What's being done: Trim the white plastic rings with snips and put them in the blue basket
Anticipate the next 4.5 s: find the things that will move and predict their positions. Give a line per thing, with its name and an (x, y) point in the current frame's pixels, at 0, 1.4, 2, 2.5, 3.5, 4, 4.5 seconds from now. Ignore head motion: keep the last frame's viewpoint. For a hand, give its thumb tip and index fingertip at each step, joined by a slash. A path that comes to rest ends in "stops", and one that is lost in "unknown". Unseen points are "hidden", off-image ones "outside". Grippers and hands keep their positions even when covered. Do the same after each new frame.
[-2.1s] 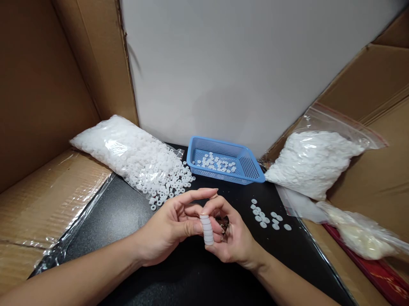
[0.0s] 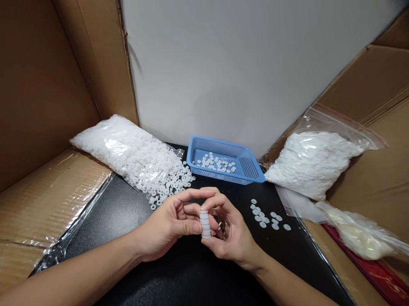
metal thread snips: (220, 225) (207, 199) (204, 203) (204, 205) (215, 212) (225, 219) (188, 198)
stack of white plastic rings: (205, 224) (192, 196) (193, 199) (194, 201) (202, 159) hidden hidden
left hand: (211, 229)/(215, 194) (199, 195)/(197, 191) (203, 202)/(197, 195) (202, 204)/(198, 201) (211, 158)/(206, 155) (189, 200)/(187, 202) (147, 210)/(152, 213)
right hand: (199, 242)/(202, 214) (213, 208)/(207, 178) (209, 214)/(200, 182) (210, 214)/(200, 184) (220, 212)/(206, 194) (220, 210)/(224, 228) (181, 199)/(182, 201)

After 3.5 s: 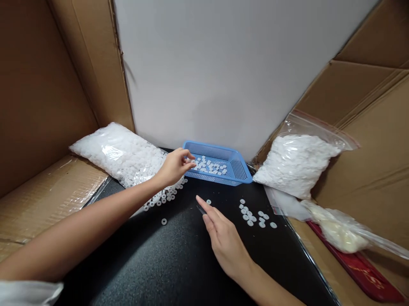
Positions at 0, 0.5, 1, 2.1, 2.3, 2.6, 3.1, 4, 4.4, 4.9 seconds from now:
metal thread snips: (203, 211) (213, 217) (180, 199) (192, 201) (201, 199) (205, 197) (194, 200) (215, 201) (221, 210) (215, 216)
stack of white plastic rings: hidden hidden hidden hidden hidden hidden hidden (191, 205) (200, 205) (197, 207)
left hand: (200, 161)/(197, 158) (180, 200)/(178, 202) (141, 211)/(146, 213) (171, 221)/(174, 225) (168, 216)/(172, 219) (164, 212)/(169, 214) (165, 218)/(169, 220) (193, 208)/(189, 197) (204, 208)/(200, 201) (201, 206)/(195, 210)
right hand: (208, 210)/(196, 195) (208, 209)/(211, 225) (175, 201)/(175, 202) (184, 206)/(188, 206) (191, 201)/(194, 203) (194, 197)/(197, 200) (186, 200)/(187, 204) (190, 205)/(198, 200) (195, 214)/(203, 203) (195, 216)/(197, 205)

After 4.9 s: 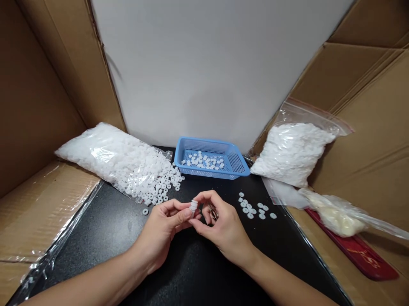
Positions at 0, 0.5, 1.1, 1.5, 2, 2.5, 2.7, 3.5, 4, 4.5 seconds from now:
metal thread snips: (213, 215) (212, 221) (216, 227) (218, 230) (219, 228) (222, 226) (223, 226) (220, 233) (226, 227) (218, 214)
stack of white plastic rings: (194, 207) (191, 217) (192, 225) (192, 227) (194, 224) (197, 222) (196, 223) (197, 242) (201, 241) (191, 219)
left hand: (197, 207)/(192, 211) (196, 209)/(195, 211) (196, 212)/(196, 210) (196, 215)/(195, 211) (200, 214)/(198, 216) (201, 217)/(202, 214) (203, 223)/(201, 216) (198, 218)/(212, 240) (196, 234)/(209, 234) (197, 233)/(189, 214)
right hand: (193, 217)/(194, 206) (194, 225)/(191, 212) (193, 236)/(192, 218) (192, 236)/(191, 219) (195, 230)/(194, 217) (198, 231)/(195, 213) (197, 232)/(196, 213) (205, 259)/(193, 233) (208, 251)/(188, 216) (223, 223)/(213, 187)

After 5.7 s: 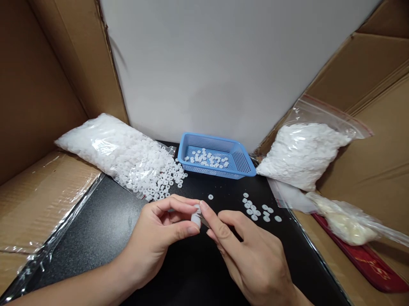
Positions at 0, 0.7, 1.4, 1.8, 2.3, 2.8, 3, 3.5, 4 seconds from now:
metal thread snips: (206, 221) (207, 224) (208, 225) (249, 229) (229, 226) (224, 226) (222, 230) (224, 226) (224, 231)
stack of white plastic rings: (196, 218) (197, 221) (198, 223) (201, 225) (206, 234) (203, 229) (204, 226) (202, 222) (202, 227)
left hand: (204, 224)/(196, 213) (206, 228)/(197, 215) (208, 229)/(200, 216) (207, 242)/(200, 199) (210, 254)/(208, 211) (205, 234)/(199, 201) (204, 227)/(202, 201) (208, 226)/(202, 213) (204, 217)/(205, 214)
right hand: (214, 227)/(198, 200) (216, 228)/(199, 200) (222, 234)/(202, 207) (220, 243)/(217, 200) (198, 265)/(207, 221) (197, 240)/(206, 219) (202, 232)/(206, 216) (196, 235)/(204, 209) (198, 237)/(202, 218)

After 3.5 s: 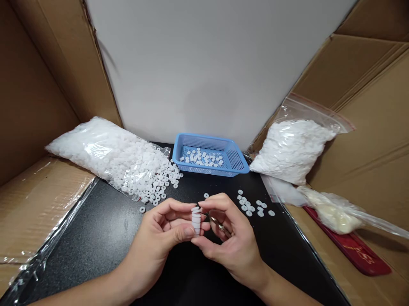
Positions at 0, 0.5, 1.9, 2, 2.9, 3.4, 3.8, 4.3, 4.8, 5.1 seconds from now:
metal thread snips: (218, 224) (218, 229) (218, 224) (219, 223) (205, 217) (203, 219) (203, 218) (203, 221) (205, 224) (217, 223)
stack of white plastic rings: (196, 222) (195, 226) (199, 230) (199, 228) (193, 219) (193, 221) (194, 222) (195, 224) (197, 227) (194, 221)
left hand: (201, 225)/(195, 213) (197, 216)/(198, 214) (208, 251)/(201, 213) (208, 249)/(201, 212) (202, 229)/(198, 205) (203, 234)/(199, 208) (204, 235)/(200, 208) (204, 236)/(200, 212) (206, 243)/(202, 215) (203, 241)/(201, 208)
right hand: (191, 235)/(198, 208) (193, 237)/(196, 217) (200, 247)/(201, 217) (206, 245)/(207, 208) (216, 218)/(200, 204) (216, 220)/(199, 207) (219, 223)/(201, 208) (220, 226)/(200, 208) (221, 224)/(199, 210) (219, 225)/(208, 214)

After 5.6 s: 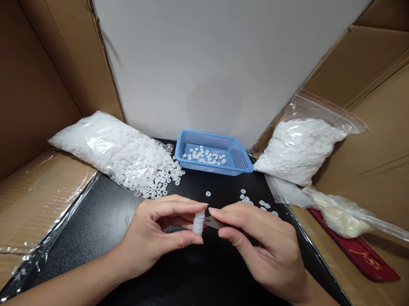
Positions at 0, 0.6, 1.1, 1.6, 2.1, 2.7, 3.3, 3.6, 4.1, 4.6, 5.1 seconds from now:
metal thread snips: (215, 223) (213, 224) (214, 237) (217, 224) (211, 242) (227, 231) (214, 233) (221, 230) (214, 230) stops
stack of white plastic rings: (199, 224) (200, 226) (200, 226) (200, 225) (199, 224) (202, 226) (197, 224) (203, 229) (195, 230) (197, 233) (192, 232)
left hand: (205, 242)/(209, 209) (207, 243)/(211, 210) (206, 247)/(211, 212) (205, 243)/(210, 208) (205, 243)/(210, 210) (208, 239)/(206, 211) (204, 226)/(199, 192) (199, 212)/(201, 204) (203, 224)/(201, 207) (201, 221)/(206, 208) (194, 212)/(202, 203)
right hand: (221, 224)/(208, 216) (221, 226)/(208, 220) (225, 235)/(211, 231) (225, 227)/(212, 219) (223, 238)/(208, 234) (195, 241)/(200, 213) (196, 232)/(195, 218) (197, 238)/(200, 218) (190, 243)/(192, 218) (188, 252)/(191, 220) (186, 247)/(188, 219)

